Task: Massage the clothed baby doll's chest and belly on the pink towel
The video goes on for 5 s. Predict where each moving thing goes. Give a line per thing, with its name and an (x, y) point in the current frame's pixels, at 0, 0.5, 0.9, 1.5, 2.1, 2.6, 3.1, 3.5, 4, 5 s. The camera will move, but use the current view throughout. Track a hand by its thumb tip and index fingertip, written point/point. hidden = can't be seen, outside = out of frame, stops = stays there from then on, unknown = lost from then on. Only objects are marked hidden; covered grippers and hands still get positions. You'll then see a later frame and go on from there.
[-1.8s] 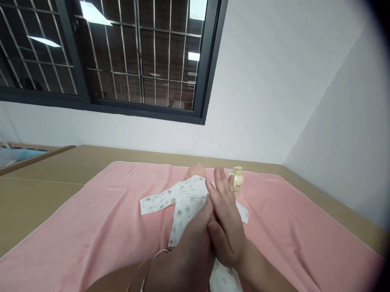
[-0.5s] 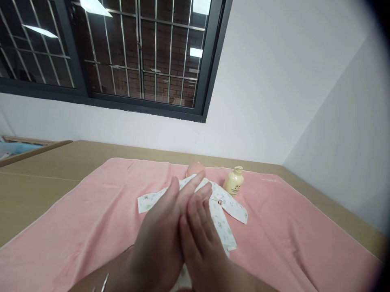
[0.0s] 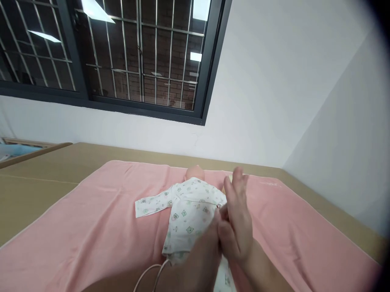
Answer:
left hand: (213, 204)/(222, 192) (194, 178)/(198, 178) (190, 186)/(192, 180) (190, 189)/(191, 182) (189, 189)/(188, 181) (192, 189)/(192, 183) (192, 189)/(190, 182) (195, 194)/(195, 186) (188, 186)/(186, 180) (194, 191)/(194, 183)
right hand: (214, 209)/(221, 182) (195, 191)/(189, 182) (193, 196)/(188, 184) (195, 194)/(193, 186) (197, 196)/(195, 189) (201, 190)/(201, 182) (199, 193)/(200, 185) (202, 189)/(200, 183) (192, 204)/(191, 190) (200, 193)/(201, 185)

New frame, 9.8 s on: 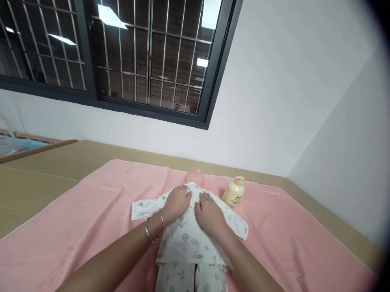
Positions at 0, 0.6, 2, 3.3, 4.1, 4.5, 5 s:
right hand: (198, 202)/(199, 193) (200, 195)/(201, 188) (202, 194)/(199, 188) stops

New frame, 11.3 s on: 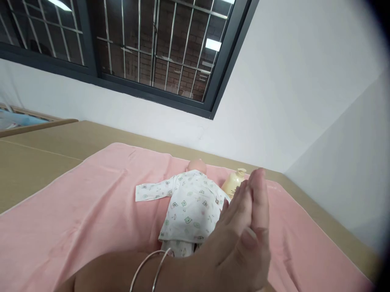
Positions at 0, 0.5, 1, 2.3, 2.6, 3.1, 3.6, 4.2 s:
left hand: (266, 222)/(250, 183) (205, 193)/(209, 174) unknown

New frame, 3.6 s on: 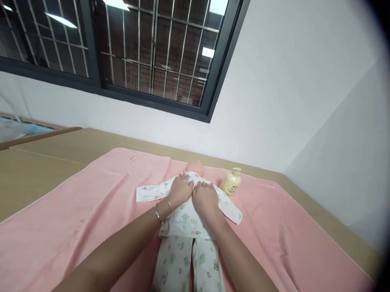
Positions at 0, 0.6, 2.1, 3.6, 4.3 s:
right hand: (197, 186)/(198, 186) (200, 182)/(198, 176) (200, 182)/(199, 180) (196, 186)/(195, 190) (197, 186)/(197, 182)

